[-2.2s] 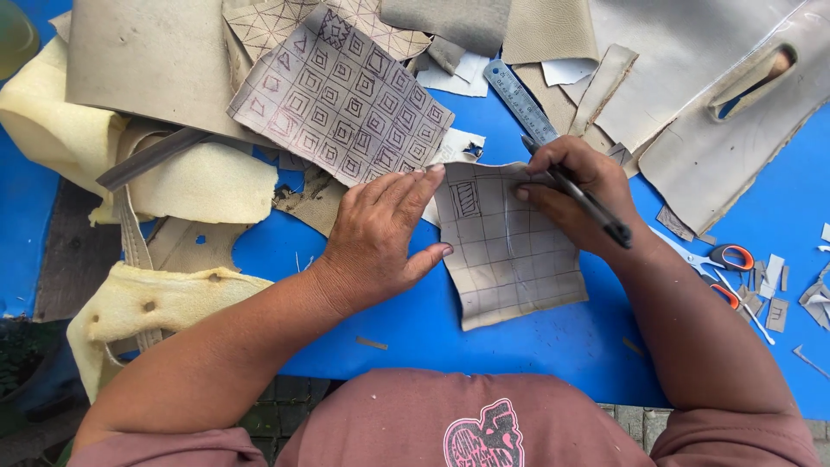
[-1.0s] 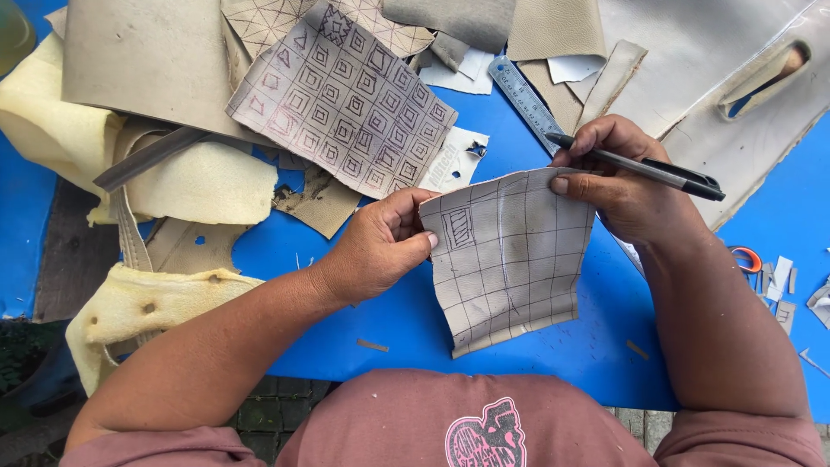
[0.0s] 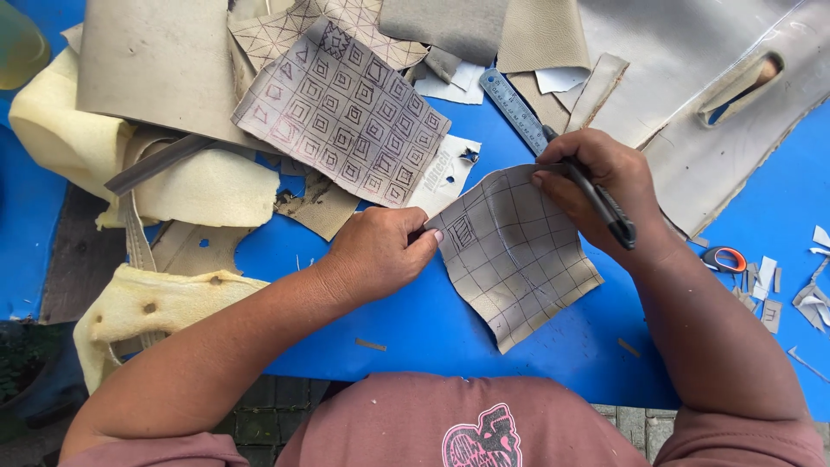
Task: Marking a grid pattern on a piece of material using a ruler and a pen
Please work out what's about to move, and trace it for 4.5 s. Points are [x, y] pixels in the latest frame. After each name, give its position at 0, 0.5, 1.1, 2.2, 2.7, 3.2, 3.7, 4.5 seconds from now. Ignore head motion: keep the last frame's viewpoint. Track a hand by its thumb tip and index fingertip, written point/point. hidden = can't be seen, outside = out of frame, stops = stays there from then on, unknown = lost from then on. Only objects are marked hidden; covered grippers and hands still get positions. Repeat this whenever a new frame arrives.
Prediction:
grey material piece with drawn grid: [514, 256] [493, 254] [502, 254] [496, 239] [495, 242] [497, 236] stops
black pen: [590, 189] [508, 245] [528, 247] [535, 261] [539, 237] [511, 246] [510, 251] [502, 248]
left hand: [429, 231]/[419, 248] [422, 228]/[403, 240] [416, 251]/[405, 266] [439, 291]/[449, 252] [444, 301]/[449, 243] [448, 304]/[442, 246] stops
right hand: [534, 173]/[544, 158] [467, 262]/[487, 214] [488, 275]/[493, 224] [498, 273]/[506, 234] [483, 230]/[487, 209] [466, 232]/[476, 224] stops

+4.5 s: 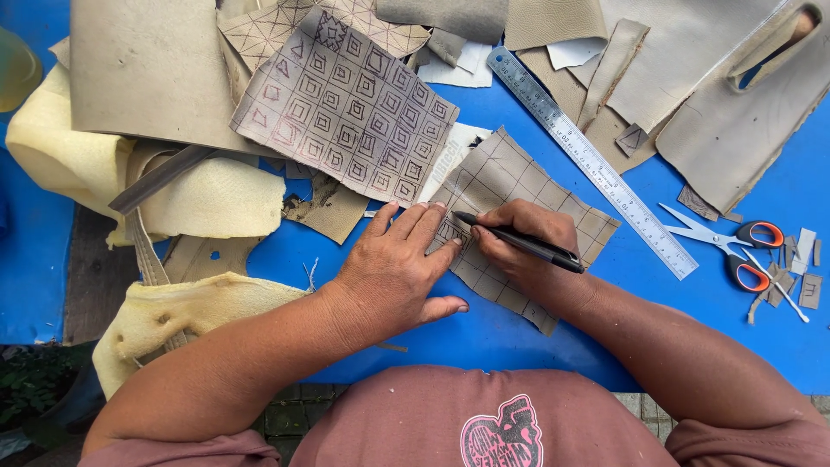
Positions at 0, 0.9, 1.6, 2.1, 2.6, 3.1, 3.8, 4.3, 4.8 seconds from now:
grey material piece with drawn grid: [519, 230] [518, 230] [510, 250] stops
black pen: [519, 241] [528, 228] [600, 229] [595, 201] [544, 189] [553, 215] [550, 217] [557, 208] [566, 200]
left hand: [463, 303]/[457, 243] [464, 302]/[456, 243] [468, 299]/[462, 223] [487, 332]/[482, 245] [482, 325]/[475, 249] [470, 318]/[470, 240] stops
right hand: [474, 227]/[483, 218] [486, 213]/[491, 204] [535, 220]/[536, 201] [531, 202]/[535, 189] [490, 191]/[488, 181] [496, 224]/[497, 212] [499, 223]/[500, 216] [505, 216]/[506, 210] [511, 210]/[511, 205]

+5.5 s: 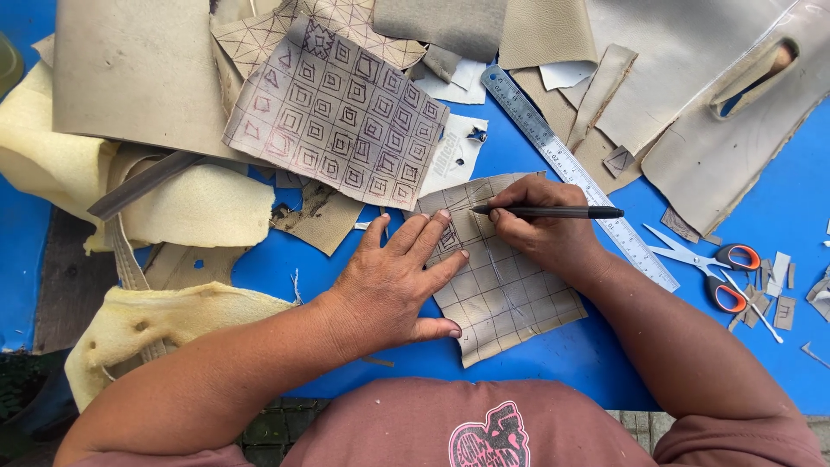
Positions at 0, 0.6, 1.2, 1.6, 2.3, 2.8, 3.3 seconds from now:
black pen: [549, 211] [550, 211] [551, 209] [553, 213] [531, 211] stops
right hand: [491, 207]/[491, 198] [494, 210]/[493, 205] [499, 215]/[495, 210] [502, 224]/[498, 221] [472, 210]/[472, 202] [470, 212]/[470, 206] [477, 225]/[476, 220]

